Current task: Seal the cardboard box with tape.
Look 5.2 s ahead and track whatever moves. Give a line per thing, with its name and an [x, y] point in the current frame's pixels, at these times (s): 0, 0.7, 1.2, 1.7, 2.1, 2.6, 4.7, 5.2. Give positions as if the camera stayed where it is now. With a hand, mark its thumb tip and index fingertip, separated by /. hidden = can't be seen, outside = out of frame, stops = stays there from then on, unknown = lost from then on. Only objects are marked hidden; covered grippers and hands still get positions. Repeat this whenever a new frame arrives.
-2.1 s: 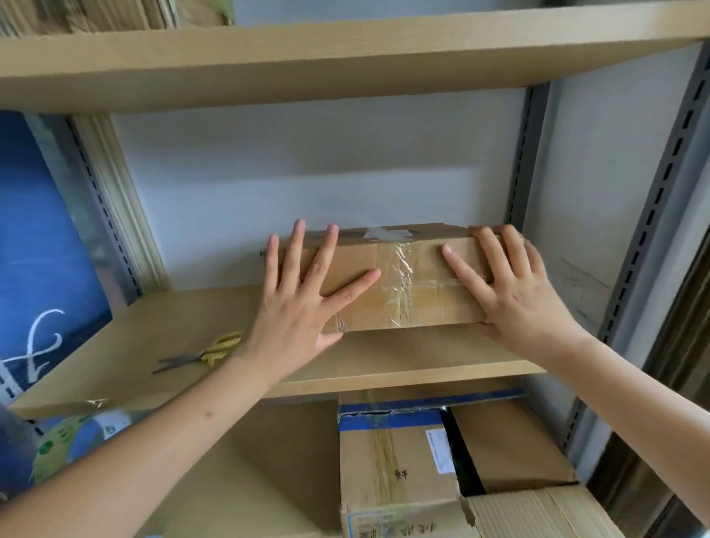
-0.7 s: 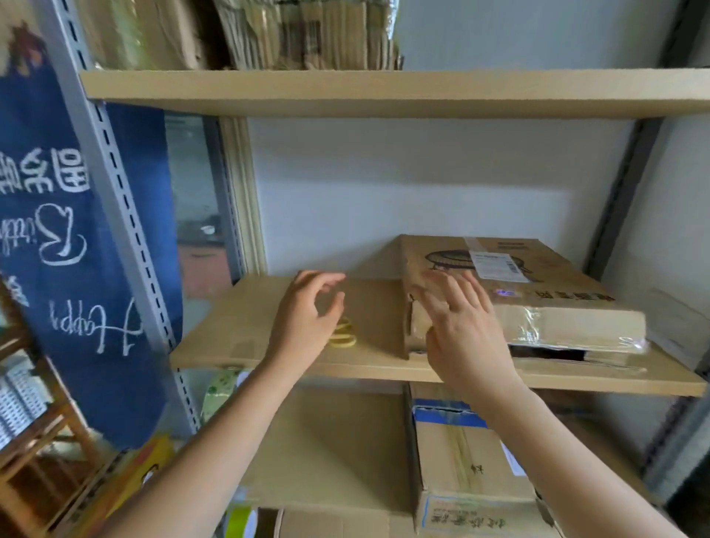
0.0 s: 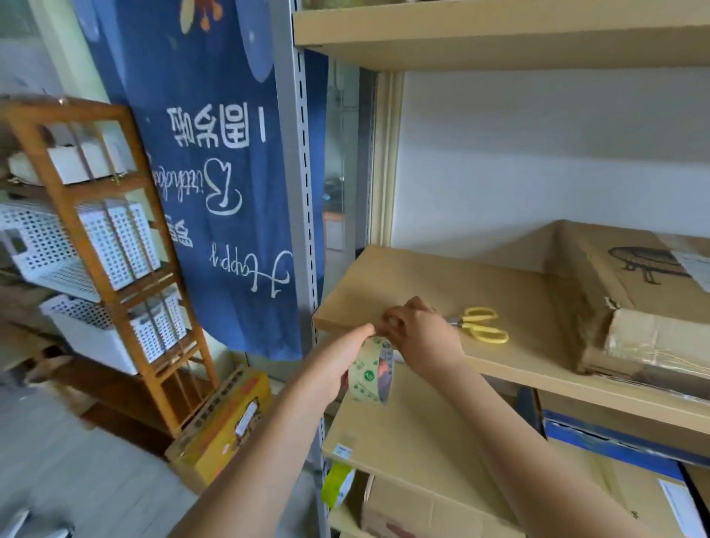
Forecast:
clear tape roll with green print: [371, 369] [506, 405] outside outside outside outside outside outside
left hand: [380, 330]/[380, 351] [563, 366]/[562, 381] outside outside outside outside outside outside
right hand: [383, 320]/[383, 318] [576, 368]/[559, 361] outside outside outside outside outside outside

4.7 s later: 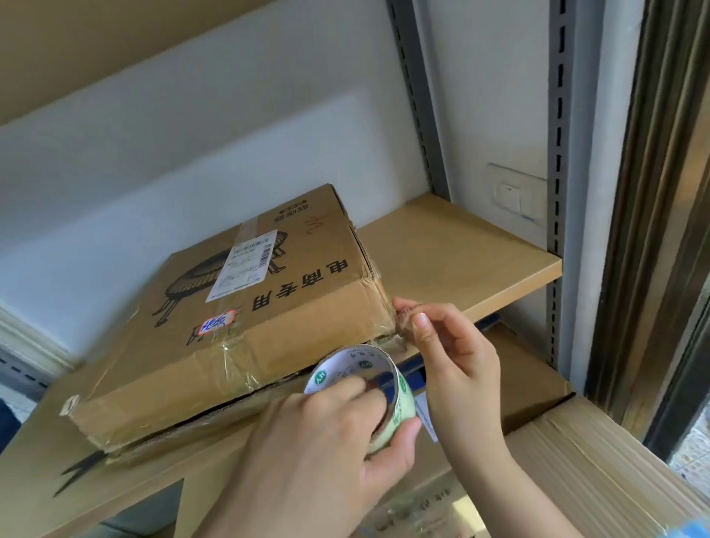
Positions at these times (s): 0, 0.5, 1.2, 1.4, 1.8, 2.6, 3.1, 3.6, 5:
cardboard box with heater drawing: [238, 316] [238, 316] [236, 298] [228, 312] [231, 306] [239, 308] [242, 312] [262, 299] [404, 228]
clear tape roll with green print: [361, 394] [382, 364] [379, 342] [360, 349] [213, 416] [148, 461] outside outside [239, 342]
left hand: [418, 427]/[360, 437] [422, 384]/[398, 349] [413, 345]/[374, 363] [420, 361]/[371, 394] [266, 431]/[224, 443] [210, 484]/[180, 491] [85, 441]/[21, 512] [75, 488]/outside [274, 340]/[268, 345]
right hand: [417, 316]/[400, 327] [414, 289]/[400, 299] [372, 284]/[372, 252] [326, 266]/[313, 247] [347, 249]/[346, 252] [307, 268]/[320, 279] [247, 302]/[271, 292] [234, 313]/[266, 300] [278, 339]/[291, 282]

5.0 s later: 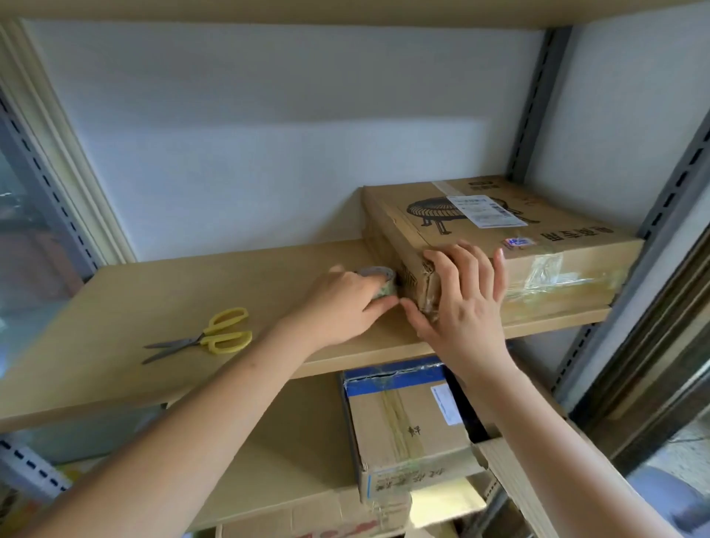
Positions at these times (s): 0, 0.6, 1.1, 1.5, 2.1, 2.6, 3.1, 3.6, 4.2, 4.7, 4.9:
cardboard box with heater drawing: [494, 244] [495, 246] [475, 247] stops
clear tape roll with green print: [377, 283] [377, 304] [355, 302] [355, 302] [381, 286] [368, 282] [373, 280] [363, 291] [313, 235] [323, 231] [331, 228]
yellow-handled scissors: [207, 337] [207, 337] [212, 338] [287, 335] [410, 316] [381, 349] [372, 317] [367, 314] [330, 315] [334, 296] [334, 296]
left hand: [398, 292]/[381, 296] [397, 320]/[383, 286] [188, 346]/[183, 339] [230, 291]/[232, 280] [390, 308]/[395, 261] [381, 294]/[380, 291] [378, 288]/[375, 288] [377, 290]/[375, 290] [343, 221]/[343, 225] [350, 196]/[348, 215] [351, 183]/[355, 204]
right hand: [403, 292]/[432, 251] [411, 285]/[436, 255] [222, 332]/[219, 317] [282, 359]/[300, 337] [398, 314]/[403, 336] [350, 323]/[369, 373] [356, 288]/[351, 326] [346, 289]/[344, 336] [311, 315]/[323, 329] [386, 289]/[402, 244] [377, 258]/[400, 244]

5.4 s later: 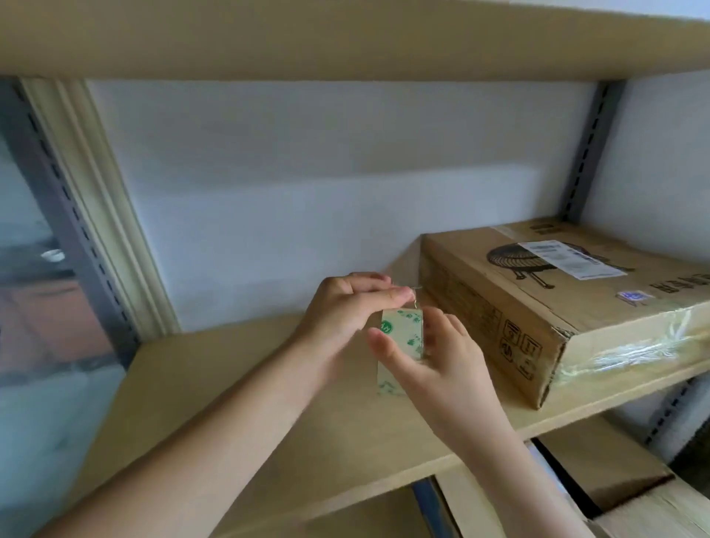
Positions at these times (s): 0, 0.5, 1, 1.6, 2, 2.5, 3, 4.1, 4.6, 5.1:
cardboard box with heater drawing: [560, 300] [560, 300] [560, 300] [560, 300] [566, 298] [573, 300] [578, 304] [596, 310] [609, 310] [609, 310]
clear tape roll with green print: [401, 346] outside outside outside outside outside outside outside outside outside
left hand: [413, 292]/[411, 293] [397, 454]/[389, 447] [402, 456]/[357, 424] [605, 371]/[526, 337] [601, 363]/[542, 361] [587, 363]/[527, 360] [622, 349]/[518, 348] [568, 386]/[496, 341] [389, 462]/[384, 512] [429, 481]/[404, 491]
right hand: [372, 335]/[393, 323] [382, 513]/outside [394, 510]/outside [673, 364]/[670, 338] [679, 334]/outside [648, 337]/outside [646, 348]/outside [675, 357]/outside [400, 437]/[390, 408] [407, 443]/[399, 443]

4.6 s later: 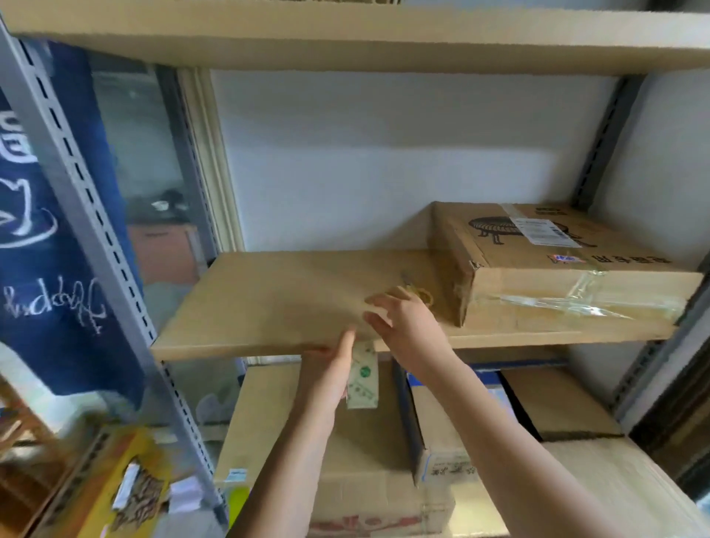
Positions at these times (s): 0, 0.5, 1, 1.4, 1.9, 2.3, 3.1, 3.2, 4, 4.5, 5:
cardboard box with heater drawing: [549, 266] [549, 266] [549, 266] [549, 266] [549, 266] [549, 266] [561, 275] stops
clear tape roll with green print: [362, 377] [355, 367] [484, 343] [563, 338] [619, 375] [607, 370] [592, 416] [579, 404] [586, 398] [580, 387] [520, 376]
left hand: [352, 317]/[348, 355] [370, 324]/[357, 333] [510, 364]/[493, 384] [582, 345]/[581, 369] [632, 389]/[642, 398] [625, 365]/[595, 359] [517, 357]/[509, 279] [541, 380]/[492, 340] [586, 391]/[590, 404] [580, 376]/[593, 388] [525, 355]/[528, 381]
right hand: [367, 314]/[367, 301] [369, 316]/[364, 316] [510, 317]/[511, 318] [586, 293]/[580, 292] [632, 299]/[625, 298] [654, 300]/[638, 300] [588, 341]/[582, 335] [574, 338]/[573, 330] [565, 324]/[568, 321] [547, 271]/[547, 272] [534, 280]/[508, 260]

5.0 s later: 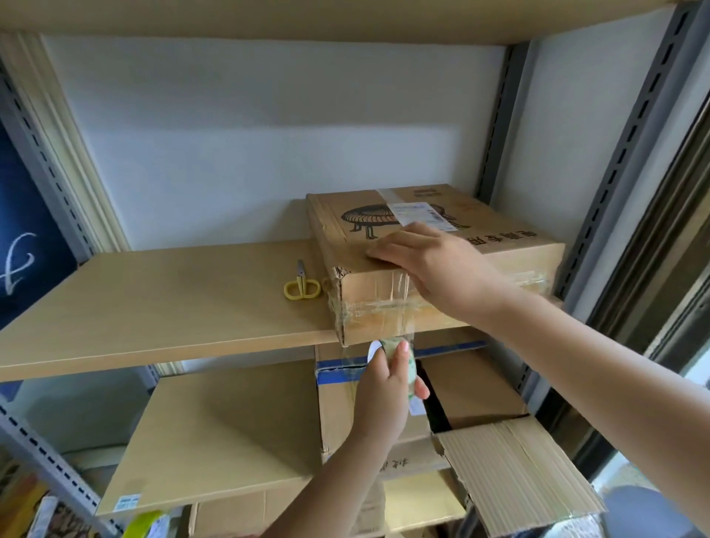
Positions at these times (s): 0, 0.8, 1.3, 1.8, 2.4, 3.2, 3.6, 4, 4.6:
cardboard box with heater drawing: [422, 253] [432, 255] [442, 195] [462, 150] [457, 184] [461, 177] stops
clear tape roll with green print: [394, 366] [393, 367] [365, 294] [394, 232] [392, 167] [365, 184] [365, 184] [365, 184] [403, 195]
yellow-handled scissors: [301, 283] [301, 283] [301, 283] [301, 283] [301, 283] [301, 283] [277, 275] [271, 174] [371, 102]
left hand: [403, 343]/[411, 370] [425, 376]/[424, 399] [394, 272]/[397, 304] [432, 223]/[430, 231] [396, 157]/[418, 182] [293, 265]/[275, 262] [293, 263]/[280, 263] [279, 175]/[284, 168] [336, 119]/[385, 132]
right hand: [400, 260]/[371, 240] [429, 332]/[379, 250] [398, 272]/[336, 126] [386, 198]/[347, 49] [375, 97]/[363, 45] [367, 73]/[376, 45] [234, 198]/[234, 205] [302, 167]/[302, 203] [357, 140]/[356, 149]

